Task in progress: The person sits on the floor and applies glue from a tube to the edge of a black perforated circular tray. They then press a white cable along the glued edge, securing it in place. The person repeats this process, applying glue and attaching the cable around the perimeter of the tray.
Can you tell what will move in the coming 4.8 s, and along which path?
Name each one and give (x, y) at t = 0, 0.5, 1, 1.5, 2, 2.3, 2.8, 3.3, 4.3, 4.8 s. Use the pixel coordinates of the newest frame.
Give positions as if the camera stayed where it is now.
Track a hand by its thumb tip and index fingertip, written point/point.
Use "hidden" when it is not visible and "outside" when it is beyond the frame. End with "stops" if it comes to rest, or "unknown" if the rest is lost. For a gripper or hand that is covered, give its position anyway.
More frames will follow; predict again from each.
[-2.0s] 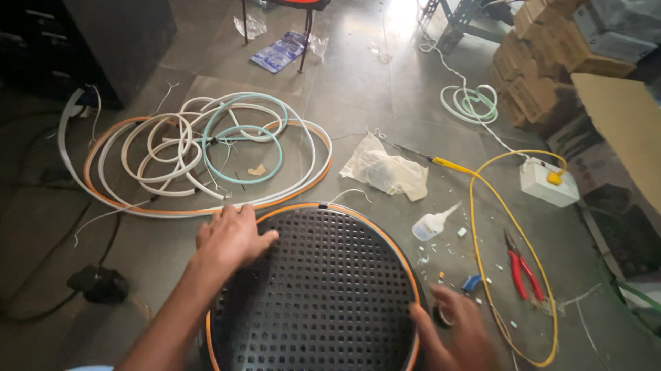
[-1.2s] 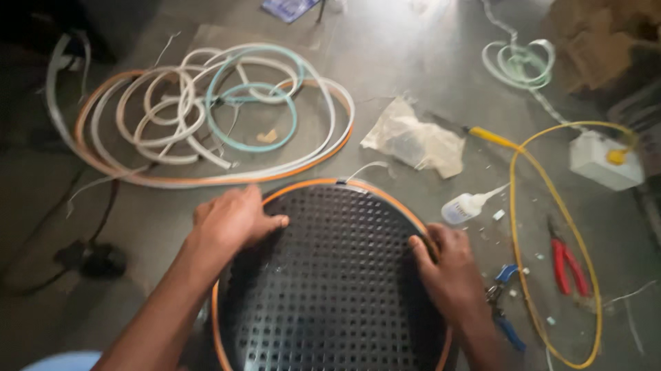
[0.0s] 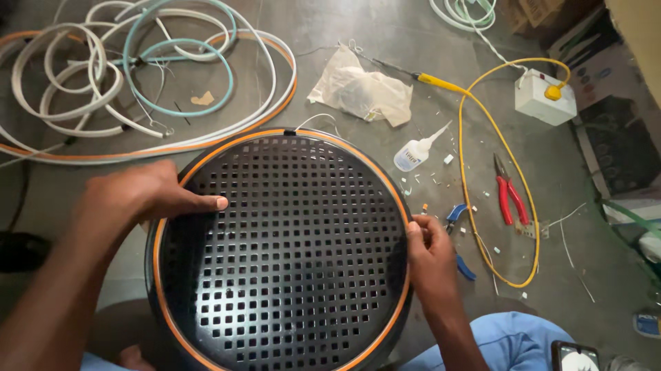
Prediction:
black perforated tray with orange rim: (281, 253) (300, 229) outside outside outside outside outside hidden hidden hidden
orange and white flexible cable strip: (129, 159) (129, 159) (129, 159) (129, 159) (129, 159) (129, 159) (129, 159) (129, 159) (145, 94) outside
left hand: (223, 208)/(173, 204) (224, 177)/(175, 143) outside outside outside outside outside (254, 145)/(249, 135) outside (175, 129)/(140, 142)
right hand: (412, 224)/(409, 220) (480, 230)/(465, 228) outside outside outside outside outside outside (149, 75)/(148, 60) unknown

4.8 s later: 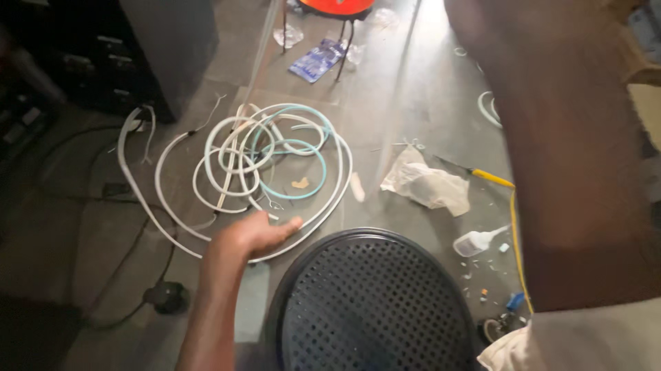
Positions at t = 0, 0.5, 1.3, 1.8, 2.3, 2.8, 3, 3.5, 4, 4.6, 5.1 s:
orange and white flexible cable strip: (263, 57) (507, 265) (459, 281) (468, 295) (498, 248) (398, 345) (420, 281) (349, 252) (359, 266) (344, 276) (341, 274)
left hand: (300, 220)/(266, 225) (314, 212)/(303, 233) (313, 217)/(310, 226) (327, 229)/(315, 225) (344, 115)/(336, 105) (413, 269)/(413, 264) (402, 312)/(394, 307) (420, 297)/(398, 285) (334, 232)/(320, 220) (347, 260)/(304, 235) (322, 269)/(281, 251)

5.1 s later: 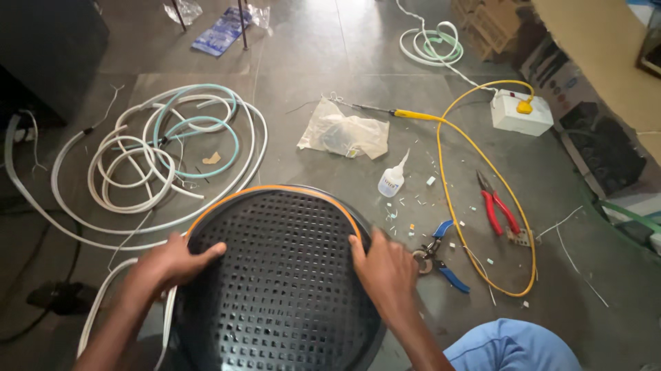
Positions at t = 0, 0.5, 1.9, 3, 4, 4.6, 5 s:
plain black perforated round tray: (277, 291) (284, 284) (289, 272) stops
orange and white flexible cable strip: (186, 247) (196, 254) (263, 179) (130, 218) (126, 225) (124, 229) (120, 232)
white glue bottle with long nozzle: (393, 180) (393, 180) (393, 180) (393, 180) (393, 180) (384, 161) (340, 165)
left hand: (226, 248)/(189, 240) (219, 278)/(192, 309) (243, 185)/(243, 169) (252, 191)/(256, 188) (251, 194)/(257, 189) (252, 193)/(256, 190) (245, 192)/(254, 189)
right hand: (354, 237)/(374, 233) (354, 216)/(356, 203) (295, 182)/(286, 177) (279, 184)/(270, 180) (384, 200)/(409, 183) (380, 155)/(382, 153) (332, 170)/(331, 151)

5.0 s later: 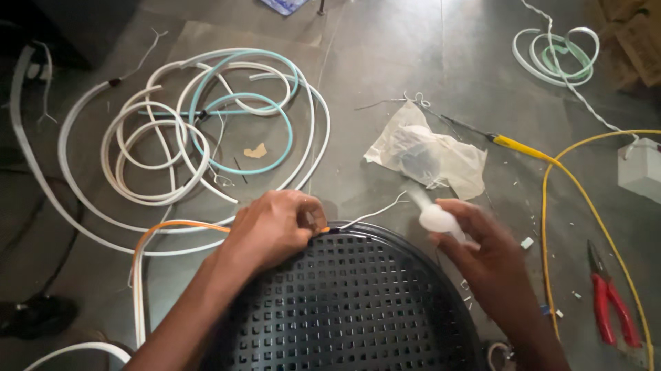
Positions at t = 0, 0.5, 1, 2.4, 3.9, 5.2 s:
orange and white flexible cable strip: (137, 263) (133, 265) (133, 268) (135, 265) (139, 254) (140, 241)
white glue bottle with long nozzle: (442, 222) (417, 232) (406, 229) (423, 219) (491, 229) (491, 229)
right hand: (440, 234)/(441, 205) (421, 247)/(417, 213) (416, 239)/(406, 213) (424, 232)/(422, 201) (494, 261)/(526, 238) (369, 266)/(379, 234)

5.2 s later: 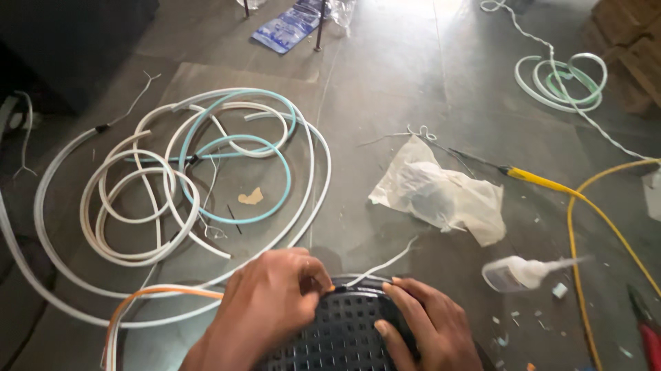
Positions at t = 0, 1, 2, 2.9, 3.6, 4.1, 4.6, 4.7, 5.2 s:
orange and white flexible cable strip: (114, 325) (119, 314) (125, 366) outside outside outside outside outside outside
left hand: (314, 291)/(328, 283) (315, 288)/(329, 283) (324, 286)/(334, 278) (323, 293)/(329, 287) (317, 295)/(329, 289) (316, 293)/(314, 280) outside/(245, 331) outside/(242, 336) outside/(239, 334)
right hand: (383, 324)/(392, 286) (386, 323)/(394, 287) (371, 338)/(376, 293) (367, 361)/(373, 314) (368, 355)/(371, 309) (377, 358)/(380, 310) outside outside outside

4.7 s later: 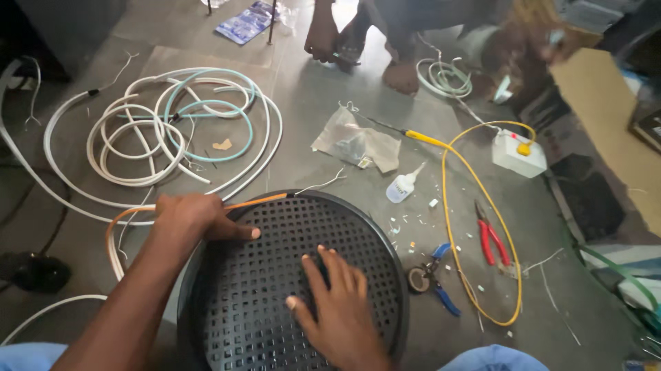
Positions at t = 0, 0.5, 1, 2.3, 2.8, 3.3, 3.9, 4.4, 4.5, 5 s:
orange and white flexible cable strip: (112, 247) (107, 255) (107, 253) (128, 215) (182, 279) (196, 300) (208, 317) (233, 328) (236, 331) outside
left hand: (255, 242)/(219, 225) (253, 239)/(216, 224) (255, 235)/(216, 218) (131, 216)/(125, 217) (187, 255)/(186, 269) (196, 273)/(196, 272) (185, 263)/(181, 267) (179, 272)/(177, 279) (171, 273)/(172, 281) (187, 317)/(191, 324)
right hand: (294, 300)/(310, 257) (290, 302)/(307, 257) (290, 301)/(308, 256) (291, 296)/(311, 253) (289, 299)/(308, 263) (167, 364)/(177, 335) outside outside outside outside

